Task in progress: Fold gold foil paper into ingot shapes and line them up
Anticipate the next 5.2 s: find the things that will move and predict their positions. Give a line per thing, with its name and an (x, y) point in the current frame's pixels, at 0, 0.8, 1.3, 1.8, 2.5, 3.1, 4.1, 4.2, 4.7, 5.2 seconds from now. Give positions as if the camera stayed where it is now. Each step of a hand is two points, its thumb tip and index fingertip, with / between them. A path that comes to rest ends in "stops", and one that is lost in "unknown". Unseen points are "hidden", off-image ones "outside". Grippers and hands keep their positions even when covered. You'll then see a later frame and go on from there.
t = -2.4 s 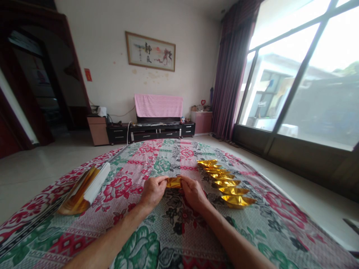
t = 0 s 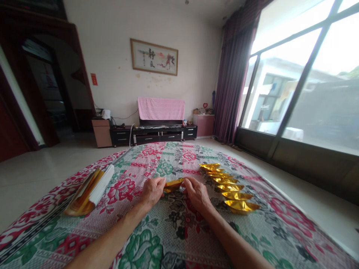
left hand: (166, 179)/(167, 187) (167, 183)/(172, 179) (169, 185)/(173, 181) (169, 184)/(171, 180) (169, 183)/(173, 181) (170, 183)/(172, 179) (171, 184)/(174, 180) (171, 184)/(174, 181) (167, 182)/(171, 179) (167, 185)/(171, 184)
right hand: (187, 180)/(181, 182) (185, 184)/(181, 182) (186, 183)/(181, 183) (188, 182)/(182, 180) (187, 183)/(181, 180) (187, 183)/(181, 181) (187, 182)/(181, 181) (188, 182)/(182, 180) (185, 184)/(180, 178) (184, 186)/(178, 188)

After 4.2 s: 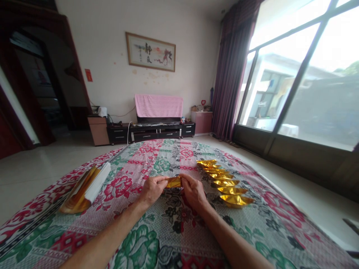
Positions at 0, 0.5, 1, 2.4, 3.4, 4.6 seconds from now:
gold foil ingot: (174, 182) (171, 181) (171, 185) (172, 182) (173, 171) (186, 163)
left hand: (168, 181)/(170, 177) (164, 178)/(168, 176) (163, 182)/(167, 180) (160, 179)/(164, 178) (162, 171)/(165, 169) (178, 160)/(181, 162)
right hand: (184, 178)/(178, 177) (181, 180)/(177, 175) (180, 182)/(174, 184) (185, 182)/(181, 176) (185, 180)/(182, 166) (186, 176)/(183, 174)

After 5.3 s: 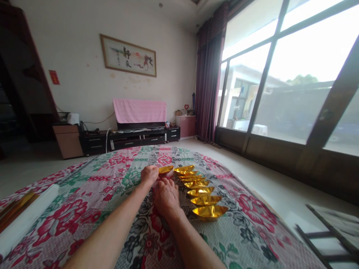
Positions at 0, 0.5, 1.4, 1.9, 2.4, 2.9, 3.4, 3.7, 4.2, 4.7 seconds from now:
gold foil ingot: (165, 170) (164, 169) (166, 170) (167, 169) (167, 169) (167, 169) (166, 169) (166, 170) (170, 166) (172, 166)
left hand: (156, 169)/(160, 173) (155, 168)/(159, 172) (156, 169)/(158, 167) (157, 169)/(159, 167) (156, 169)/(158, 166) (158, 169)/(159, 166) (157, 168)/(158, 166) (156, 170)/(157, 166) (160, 167)/(163, 164) (163, 168)/(165, 164)

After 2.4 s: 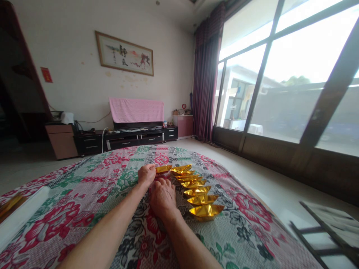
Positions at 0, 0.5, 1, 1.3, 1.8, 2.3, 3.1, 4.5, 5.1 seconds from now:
left hand: (153, 168)/(155, 166) (154, 168)/(156, 166) (154, 168)/(155, 165) (152, 170)/(154, 166) (157, 167)/(160, 164) (160, 168)/(162, 164) (159, 166)/(162, 165) (104, 210)/(112, 202) (105, 209)/(113, 202)

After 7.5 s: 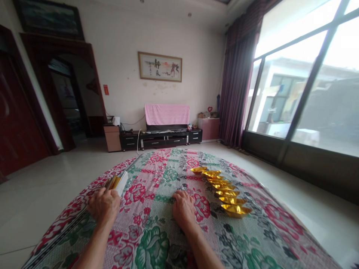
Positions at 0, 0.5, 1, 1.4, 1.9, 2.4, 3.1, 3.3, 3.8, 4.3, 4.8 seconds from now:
gold foil sheet: hidden hidden (120, 181) (121, 180) (157, 184) (171, 192) (172, 192) stops
left hand: (112, 191)/(113, 192) (116, 190)/(116, 192) (119, 189)/(118, 191) (123, 187)/(121, 187) (160, 194)/(160, 197) (170, 209)/(173, 209) (167, 208)/(176, 204) (168, 208)/(175, 205) (162, 197)/(170, 197) stops
right hand: (178, 200)/(172, 198) (178, 200)/(172, 198) (178, 200)/(172, 198) (178, 200)/(172, 198) (177, 196)/(175, 188) (183, 190)/(187, 179) (188, 196)/(181, 190) stops

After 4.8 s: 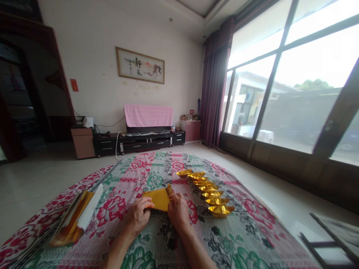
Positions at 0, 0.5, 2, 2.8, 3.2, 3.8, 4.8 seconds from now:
gold foil sheet: (159, 199) (159, 198) (163, 201) (162, 205) (161, 205) (160, 205) (162, 208)
left hand: (147, 209)/(154, 207) (146, 209)/(155, 206) (144, 211)/(152, 209) (143, 214)/(153, 212) (143, 213)/(151, 211) stops

